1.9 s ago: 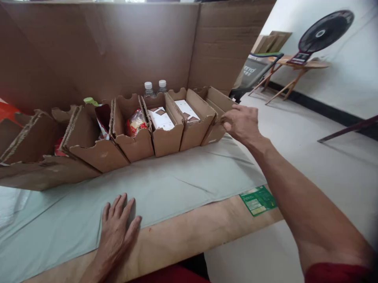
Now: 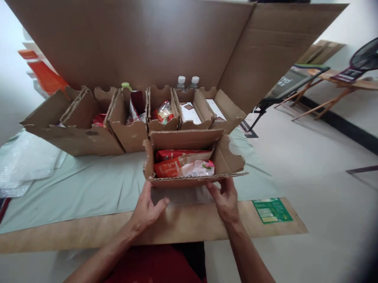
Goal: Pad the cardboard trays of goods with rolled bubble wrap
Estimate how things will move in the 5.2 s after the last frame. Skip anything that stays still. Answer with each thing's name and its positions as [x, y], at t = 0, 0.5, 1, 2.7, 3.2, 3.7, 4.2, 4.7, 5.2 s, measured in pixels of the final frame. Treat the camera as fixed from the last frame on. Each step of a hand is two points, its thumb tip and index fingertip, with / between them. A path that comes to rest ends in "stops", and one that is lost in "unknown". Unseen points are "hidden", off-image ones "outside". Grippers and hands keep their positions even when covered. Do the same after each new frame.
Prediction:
cardboard tray of red and pink snack packets: [192, 163] [203, 163] [181, 159] [230, 159] [235, 151] [213, 150] stops
short bubble wrap sheet: hidden hidden hidden hidden hidden hidden outside outside [43, 240]
left hand: [165, 195]/[160, 176] [166, 203]/[159, 176] [150, 192]/[142, 171] [195, 189]/[185, 162] [205, 182]/[198, 156] [182, 207]/[182, 186] [69, 190]/[77, 182] [13, 168]/[3, 171] [36, 269]/[65, 253]
right hand: [206, 181]/[211, 172] [224, 183]/[227, 168] [203, 182]/[203, 166] [248, 173]/[248, 167] [243, 167]/[247, 163] unknown

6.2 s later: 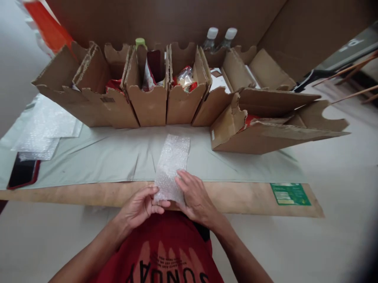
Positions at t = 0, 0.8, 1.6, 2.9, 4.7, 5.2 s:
short bubble wrap sheet: [172, 167] [176, 157] [174, 162] [200, 187] [251, 130] [251, 131]
left hand: [161, 189]/[161, 188] [162, 182]/[170, 175] [164, 176]/[167, 168] [193, 194]/[193, 169] unknown
right hand: [183, 199]/[176, 180] [182, 183]/[178, 171] [180, 178]/[174, 174] [199, 194]/[193, 184] [258, 127]/[249, 129] [308, 144]/[313, 136]

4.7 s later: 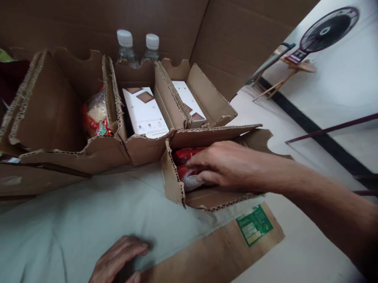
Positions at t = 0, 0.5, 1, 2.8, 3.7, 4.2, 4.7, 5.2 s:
cardboard tray of red and pink snack packets: [216, 177] [220, 164] [171, 241] [243, 228] [239, 112] [256, 114] stops
cardboard tray with a white box: [195, 101] [195, 101] [195, 101] [195, 101] [195, 101] [192, 109] [244, 201] [215, 176]
short bubble wrap sheet: [192, 181] [192, 180] [131, 257] hidden hidden hidden hidden hidden
right hand: [200, 171]/[191, 174] [254, 184]/[256, 168] [211, 252]/[207, 225] [235, 238]/[238, 216] [206, 144]/[237, 127] [200, 140]/[194, 131] outside [248, 266]/[246, 223]

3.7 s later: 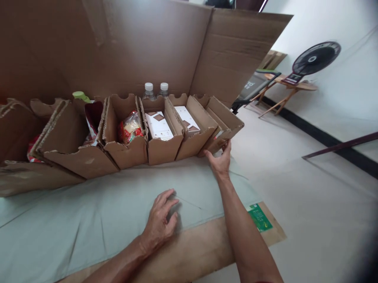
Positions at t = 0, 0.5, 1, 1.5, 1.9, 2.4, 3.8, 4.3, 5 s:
cardboard tray of red and pink snack packets: [221, 126] [212, 111] stops
cardboard tray with a white box: [192, 126] [192, 125] [239, 198] [216, 180] [198, 158] [203, 149] stops
left hand: [171, 213]/[179, 204] [171, 214]/[179, 204] [171, 211]/[168, 185] [176, 222]/[165, 189] [168, 208]/[156, 176] [143, 238]/[149, 213] outside outside/[5, 259] outside
right hand: [204, 150]/[227, 138] [195, 143]/[191, 138] [288, 258]/[287, 244] [229, 224]/[230, 201] [211, 179]/[216, 165] unknown

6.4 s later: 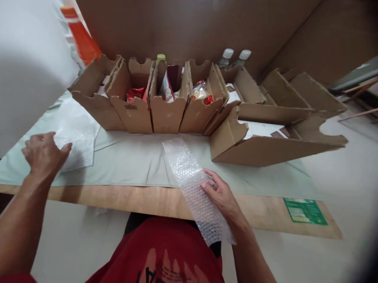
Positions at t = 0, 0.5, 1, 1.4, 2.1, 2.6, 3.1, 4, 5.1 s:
long bubble wrap strip: [195, 191] [194, 194] [193, 193] [204, 197] [218, 189] [214, 186] [215, 187] [206, 184] [204, 182]
left hand: [75, 141]/[70, 136] [180, 173]/[181, 163] [184, 164]/[186, 155] [177, 163]/[182, 153] [167, 169]/[165, 157] [186, 187]/[191, 169] [171, 177]/[176, 166] [153, 177]/[160, 175] [164, 164]/[170, 157]
right hand: [201, 181]/[200, 170] [201, 196]/[195, 186] [192, 231]/[183, 223] [211, 229]/[204, 231] [259, 195]/[249, 194] [193, 188]/[186, 173] [273, 206]/[269, 194] [261, 209]/[247, 200] [243, 183]/[239, 179]

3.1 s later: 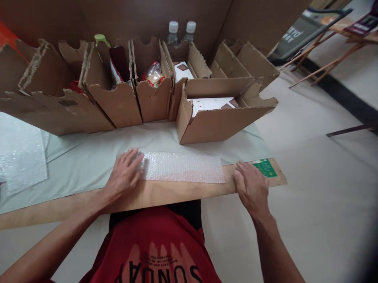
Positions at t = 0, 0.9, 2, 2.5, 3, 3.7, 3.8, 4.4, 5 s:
long bubble wrap strip: [179, 167] [169, 166] [172, 164] [177, 197] [155, 168] [156, 161] [156, 162] [154, 160] [153, 161]
left hand: [140, 169]/[144, 157] [119, 173]/[127, 169] [131, 157]/[139, 149] [144, 134]/[149, 134] [127, 173]/[141, 157] [141, 182]/[143, 167] [141, 181]/[143, 166] [143, 180]/[146, 169] [143, 177]/[147, 165]
right hand: [233, 171]/[230, 161] [223, 176]/[212, 172] [208, 158]/[206, 155] [209, 249]/[205, 267] [151, 209]/[147, 214] [165, 180]/[162, 169] [162, 192]/[156, 183] [164, 179]/[160, 173] [164, 179]/[161, 170]

